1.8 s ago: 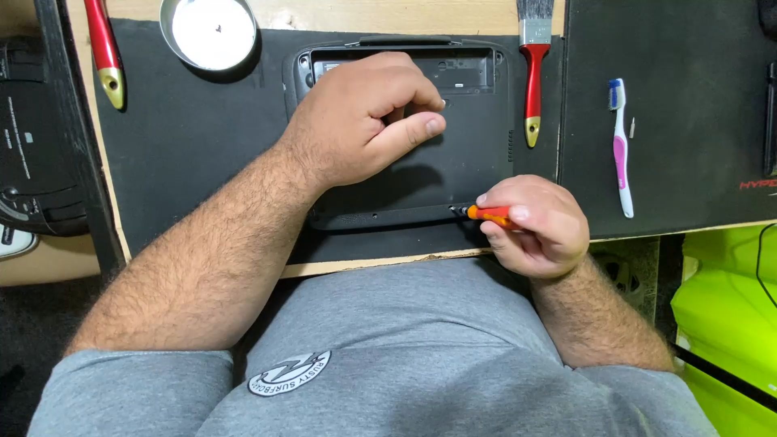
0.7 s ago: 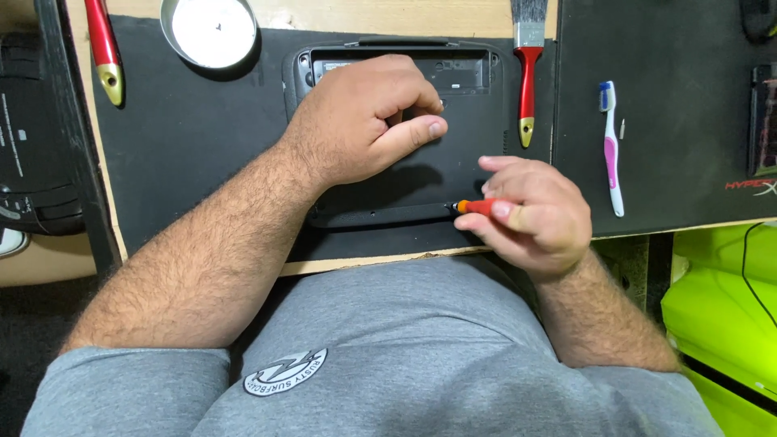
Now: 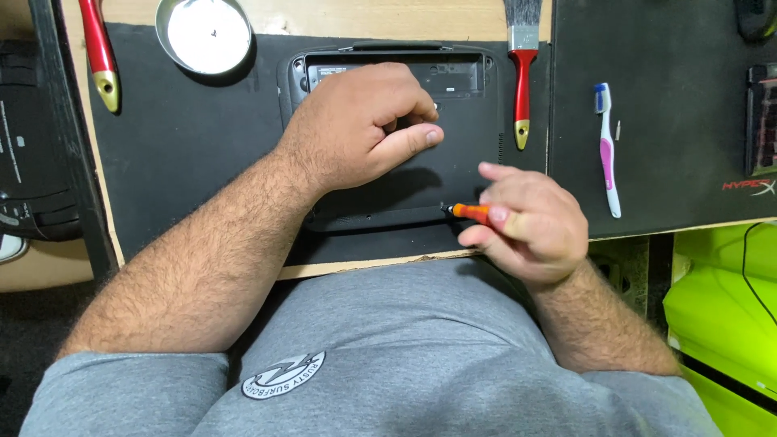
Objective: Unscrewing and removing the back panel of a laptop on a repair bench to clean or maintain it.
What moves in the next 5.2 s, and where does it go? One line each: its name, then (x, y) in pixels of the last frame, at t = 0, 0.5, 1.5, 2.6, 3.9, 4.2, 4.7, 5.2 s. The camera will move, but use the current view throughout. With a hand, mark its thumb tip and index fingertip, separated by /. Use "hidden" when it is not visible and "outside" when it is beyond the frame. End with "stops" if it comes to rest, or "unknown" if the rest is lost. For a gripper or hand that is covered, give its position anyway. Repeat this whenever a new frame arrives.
red and orange screwdriver: (475, 212) (466, 217) (498, 215) (464, 49) (462, 49) (464, 51) stops
left hand: (438, 130)/(429, 129) (440, 134)/(430, 130) (434, 143)/(427, 130) (384, 99)/(386, 47) (411, 119)/(409, 89) (411, 118)/(408, 91) (423, 123)/(408, 90) (421, 124)/(407, 90)
right hand: (463, 237)/(501, 226) (462, 225)/(471, 219) (499, 222)/(534, 217) (474, 56)/(501, 24) (468, 54)/(494, 23) (459, 50)/(495, 22) (460, 44)/(503, 21) (456, 52)/(486, 22)

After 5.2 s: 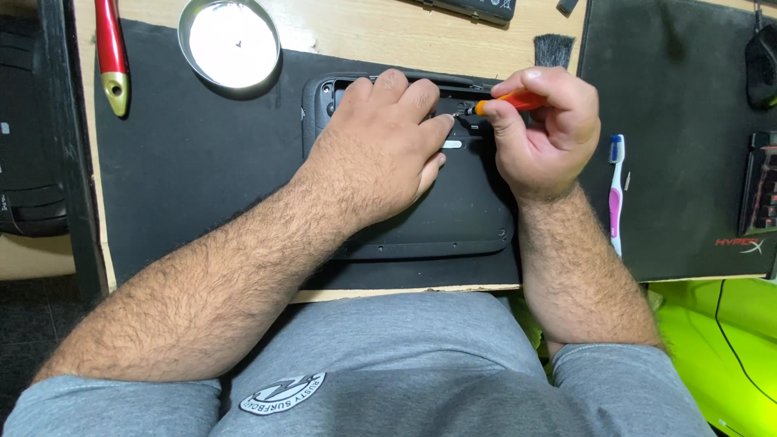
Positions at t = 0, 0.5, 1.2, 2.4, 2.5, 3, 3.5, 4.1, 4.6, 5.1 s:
red and orange screwdriver: (506, 103) (502, 105) (500, 108) (488, 112) (492, 108) (504, 111) (495, 93) (495, 80) (499, 96) (496, 94)
right hand: (492, 100)/(530, 78) (498, 106)/(520, 79) (499, 111)/(519, 83) (468, 124)/(509, 120) (500, 124)/(508, 93) (479, 104)/(529, 118) (483, 94)/(509, 80) (474, 82)/(513, 55) (473, 101)/(519, 83) (475, 101)/(510, 81)

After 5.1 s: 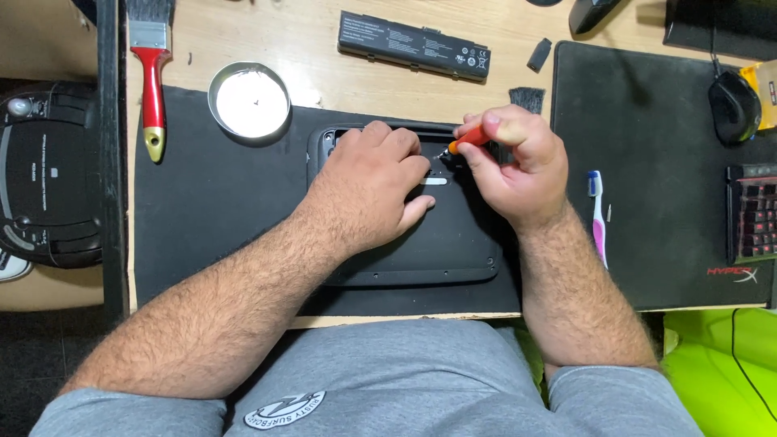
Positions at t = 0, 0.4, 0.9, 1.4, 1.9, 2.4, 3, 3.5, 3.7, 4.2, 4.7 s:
red and orange screwdriver: (470, 138) (464, 144) (472, 140) (464, 142) (470, 140) (489, 147) (484, 150) (483, 151) (483, 153) (487, 151) (491, 132)
left hand: (428, 197)/(418, 172) (428, 197)/(419, 170) (429, 199)/(419, 171) (428, 197)/(418, 171) (426, 192)/(420, 160) (228, 87)/(235, 76) (254, 101)/(254, 102) (265, 104)/(255, 103) (260, 95)/(255, 98) (212, 58)/(215, 65) (383, 131)/(389, 149)
right hand: (452, 145)/(480, 128) (446, 149)/(466, 141) (451, 144)/(480, 129) (450, 141)/(470, 125) (453, 144)/(485, 122) (479, 151)/(514, 128) (474, 155)/(507, 130) (473, 157)/(506, 130) (472, 159)/(505, 132) (479, 156)/(513, 131) (491, 132)/(542, 105)

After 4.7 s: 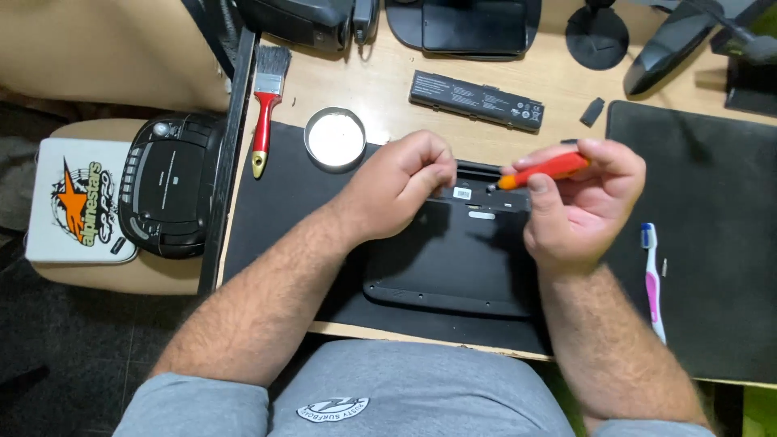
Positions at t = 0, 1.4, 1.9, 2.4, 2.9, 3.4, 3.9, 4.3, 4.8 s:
red and orange screwdriver: (537, 172) (513, 200) (510, 199) (484, 180) (418, 159) (410, 158) (407, 159) (394, 168) (404, 162)
left hand: (443, 166)/(446, 181) (450, 193)/(438, 182) (451, 198)/(440, 185) (418, 145)/(418, 134) (380, 154)/(383, 150) (380, 172)/(384, 166) (380, 173)/(383, 166) (377, 174)/(382, 166) (401, 173)/(415, 161)
right hand: (536, 172)/(583, 152) (502, 215)/(558, 200) (496, 216)/(548, 196) (473, 192)/(509, 167) (414, 167)/(415, 140) (412, 162)/(413, 135) (407, 164)/(409, 137) (402, 172)/(393, 152) (407, 164)/(402, 148)

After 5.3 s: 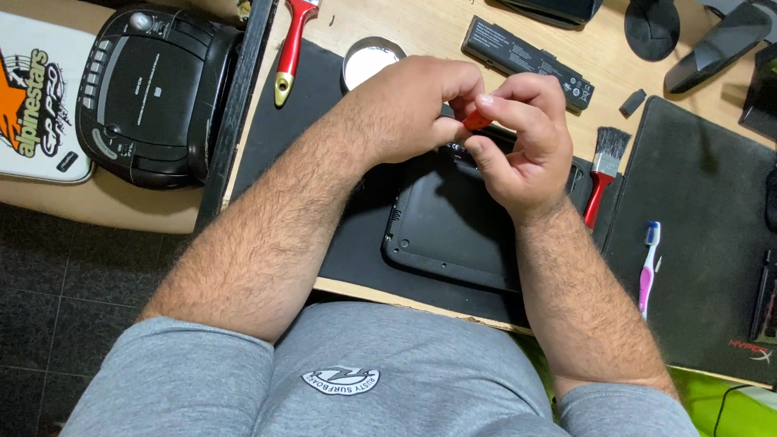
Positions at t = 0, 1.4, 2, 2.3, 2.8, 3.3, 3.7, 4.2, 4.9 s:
left hand: (465, 132)/(470, 116) (464, 130)/(456, 138) (461, 127)/(501, 94) (473, 137)/(461, 132) (477, 133)/(469, 127) (468, 136)/(455, 137) (461, 138)/(473, 126) (475, 137)/(453, 125) (406, 22)/(423, 6)
right hand: (473, 138)/(482, 99) (475, 124)/(485, 98) (473, 113)/(496, 114) (475, 118)/(497, 115) (478, 118)/(505, 117) (469, 117)/(504, 124) (468, 117)/(489, 122) (472, 119)/(488, 117) (467, 123)/(500, 117)

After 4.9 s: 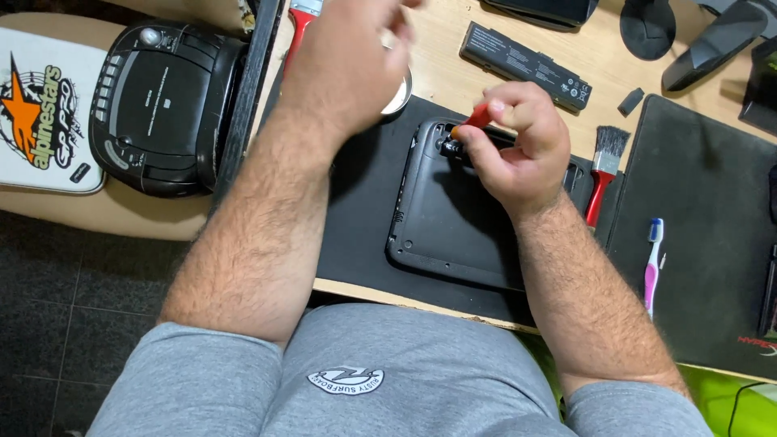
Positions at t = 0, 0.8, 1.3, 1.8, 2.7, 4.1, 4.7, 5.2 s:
red and orange screwdriver: (474, 120) (458, 123) (467, 124) (578, 123) (641, 165) (643, 171) (659, 175) (703, 165)
left hand: (400, 29)/(416, 13) (360, 68)/(364, 67) (409, 60)/(399, 64) (500, 113)/(508, 105) (534, 137)/(534, 130) (537, 139)/(540, 136) (547, 159)/(551, 160) (536, 136)/(538, 129)
right hand: (462, 124)/(493, 117) (454, 133)/(474, 120) (457, 131)/(482, 121) (556, 126)/(616, 119) (631, 177)/(693, 182) (633, 180)/(692, 186) (639, 191)/(719, 180) (705, 174)/outside

